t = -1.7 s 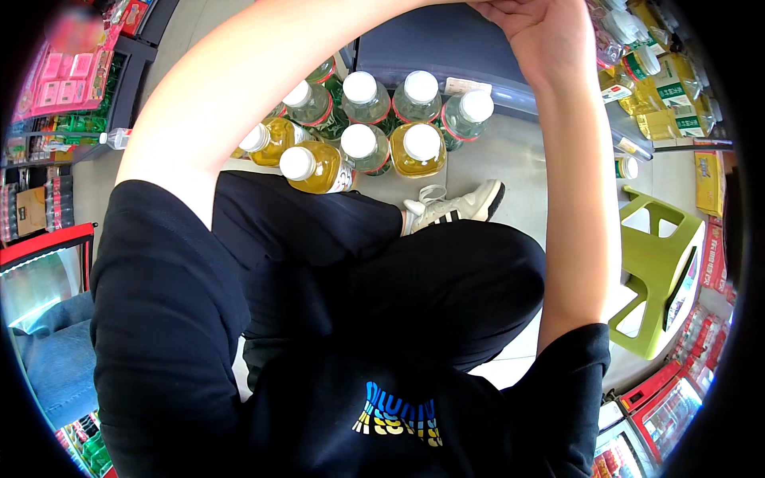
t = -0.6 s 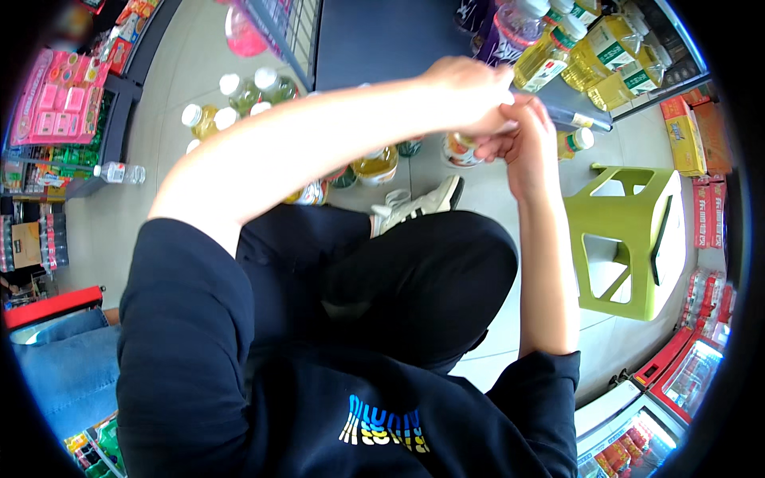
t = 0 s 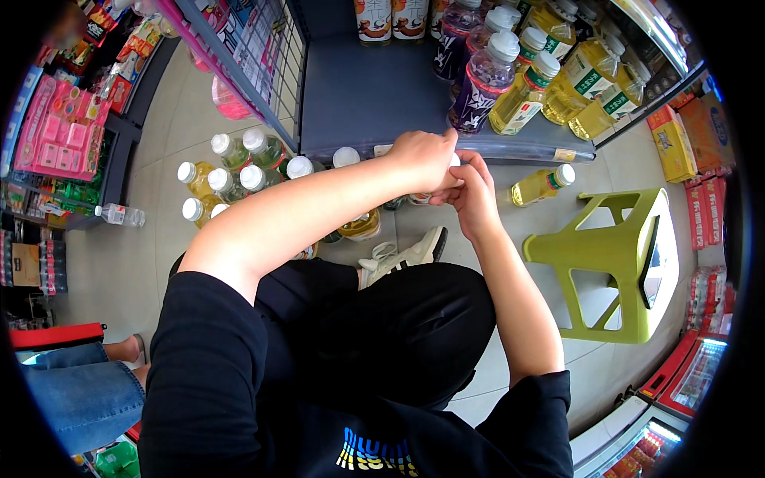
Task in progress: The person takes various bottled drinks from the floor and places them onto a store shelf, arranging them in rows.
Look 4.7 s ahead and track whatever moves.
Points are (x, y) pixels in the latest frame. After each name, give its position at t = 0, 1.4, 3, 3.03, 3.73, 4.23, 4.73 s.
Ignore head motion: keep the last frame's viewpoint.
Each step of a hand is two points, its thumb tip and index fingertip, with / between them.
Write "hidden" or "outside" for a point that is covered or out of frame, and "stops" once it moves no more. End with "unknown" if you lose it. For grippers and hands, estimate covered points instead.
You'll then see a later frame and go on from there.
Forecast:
yellow tea bottle with white and orange label: (426, 191) hidden (432, 174) stops
yellow tea bottle with white and orange label: (374, 19) (375, 4) (382, 34) (383, 40) (381, 75) (385, 86) (537, 198)
left hand: (454, 181)/(440, 149) outside (401, 36)/(397, 15) (400, 43)/(396, 21) (368, 93)/(383, 58) (405, 109)/(391, 48) (516, 252)/(511, 140)
right hand: (456, 167)/(449, 155) (408, 81)/(405, 79) (409, 65)/(391, 62) (413, 63)/(394, 61) (377, 67)/(384, 65) (388, 82)/(403, 61) (570, 170)/(587, 133)

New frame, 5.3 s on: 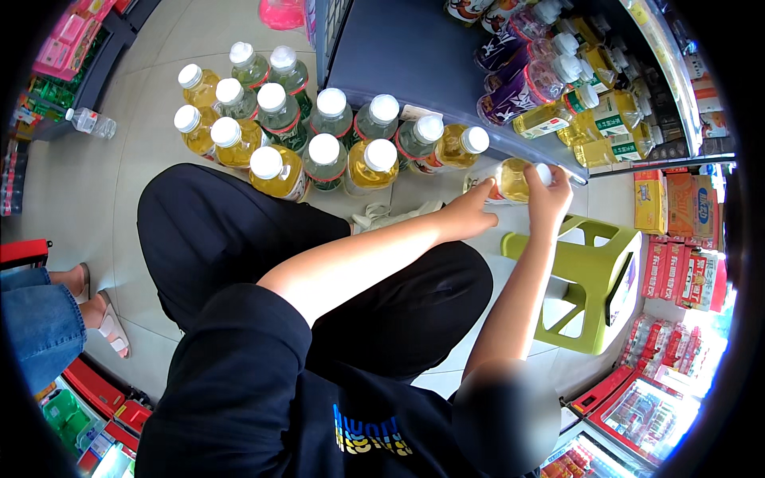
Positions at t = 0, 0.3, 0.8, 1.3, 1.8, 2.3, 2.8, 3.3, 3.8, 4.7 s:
yellow tea bottle with white and orange label: (508, 182) (492, 168) (492, 159) (499, 155) stops
yellow tea bottle with white and orange label: (466, 8) (466, 8) (466, 8) (466, 8) (466, 8) (466, 8) (466, 8) (466, 8) (468, 4) outside
left hand: (499, 219)/(492, 179) (490, 206)/(478, 167) (488, 211)/(475, 168) (487, 228)/(491, 220) (365, 115)/(371, 97) (360, 119)/(365, 107) (356, 118)/(362, 105) (354, 124)/(359, 112) (416, 46)/(432, 9) (467, 11)/outside
right hand: (528, 167)/(538, 171) (510, 154)/(520, 159) (502, 142)/(512, 150) (526, 147)/(538, 143) (435, 109)/(444, 101) (415, 130)/(422, 121) (467, 122)/(474, 119) (462, 122)/(473, 110) outside outside

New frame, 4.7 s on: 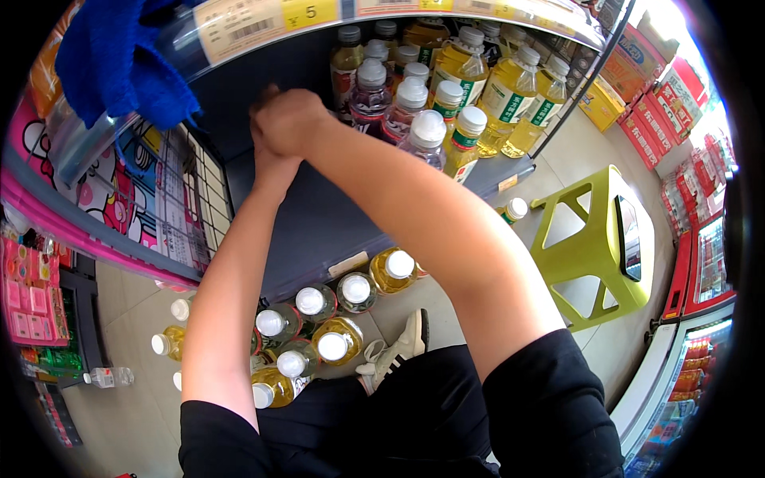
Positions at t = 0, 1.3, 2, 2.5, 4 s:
yellow tea bottle with white and orange label: (277, 123) (506, 272) (478, 240) (464, 232) (466, 238)
purple drink bottle with white cap: (423, 146) (423, 146) (423, 146) (423, 146) (411, 159)
left hand: (313, 132)/(274, 103) (497, 358)/(495, 264) (504, 279)/(479, 251) (498, 274)/(466, 247) (423, 169)/(391, 132)
right hand: (270, 131)/(266, 117) (510, 307)/(520, 260) (492, 228)/(494, 214) (466, 218)/(469, 206) (425, 117)/(433, 97)

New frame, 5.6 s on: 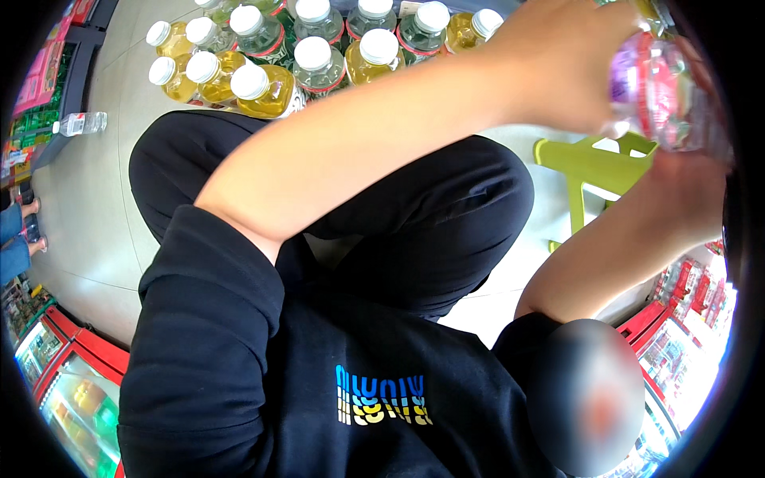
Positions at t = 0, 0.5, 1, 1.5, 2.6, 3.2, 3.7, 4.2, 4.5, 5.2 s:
purple drink bottle with white cap: (651, 90) (486, 100) (442, 86) (431, 82) hidden hidden (430, 78) stops
purple drink bottle with white cap: outside outside outside outside outside outside outside (640, 30) (626, 108) (513, 96)
left hand: (608, 118)/(626, 40) (492, 130)/(481, 71) (446, 123)/(426, 76) (439, 114)/(427, 91) (496, 66)/(504, 60) (490, 53)/(501, 16) outside (634, 62)/outside (605, 136)/(617, 60) (525, 160)/(507, 93)

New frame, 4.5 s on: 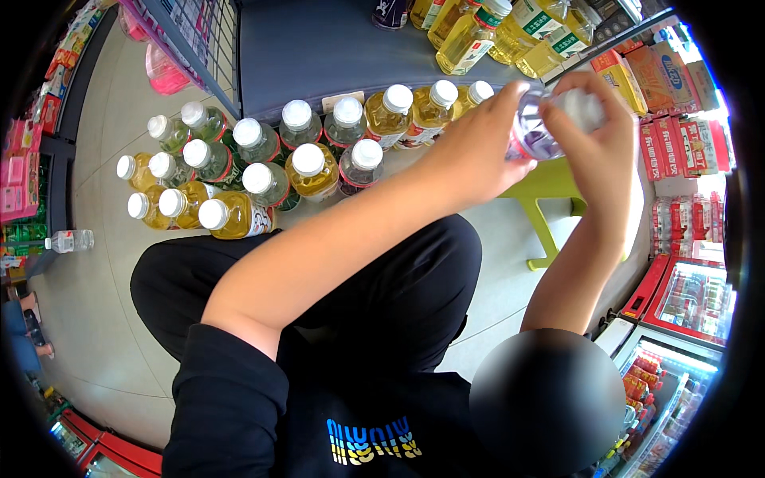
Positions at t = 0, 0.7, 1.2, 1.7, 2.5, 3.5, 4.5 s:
purple drink bottle with white cap: (541, 124) (441, 154) (441, 154) (428, 149) stops
purple drink bottle with white cap: (390, 13) (390, 13) (390, 13) (390, 13) outside hidden (492, 152)
left hand: (528, 162)/(519, 84) (465, 211)/(433, 155) (457, 192)/(443, 142) (432, 179)/(430, 143) (371, 41)/(380, 22) (440, 21)/outside (414, 134)/(413, 109)
right hand: (545, 110)/(558, 92) (462, 153)/(474, 140) (458, 152)/(468, 138) (437, 146)/(447, 130) outside outside (502, 140)/(517, 128)

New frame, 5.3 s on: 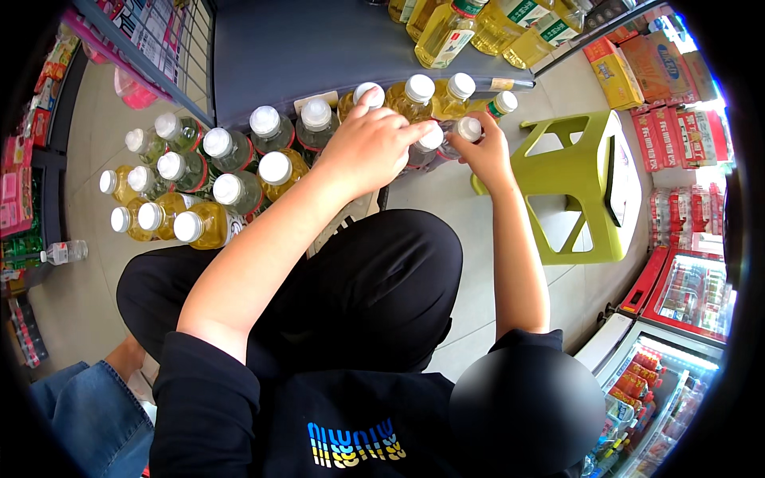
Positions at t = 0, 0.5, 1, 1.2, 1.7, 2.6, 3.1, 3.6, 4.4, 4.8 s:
purple drink bottle with white cap: hidden outside outside outside outside outside outside outside (609, 118) (525, 146)
left hand: (402, 145)/(429, 125) (388, 144)/(403, 117) (296, 138)/(283, 99) (299, 142)/(281, 99) (304, 150)/(287, 99) (313, 155)/(292, 104) (335, 88)/(321, 39) (396, 4)/outside (595, 178)/(606, 78) (514, 163)/(520, 120)
right hand: (451, 138)/(462, 124) (470, 129)/(487, 108) (374, 112)/(389, 71) (335, 130)/(341, 78) (317, 155)/(309, 97) outside outside outside (621, 116)/(637, 87) (540, 146)/(551, 127)

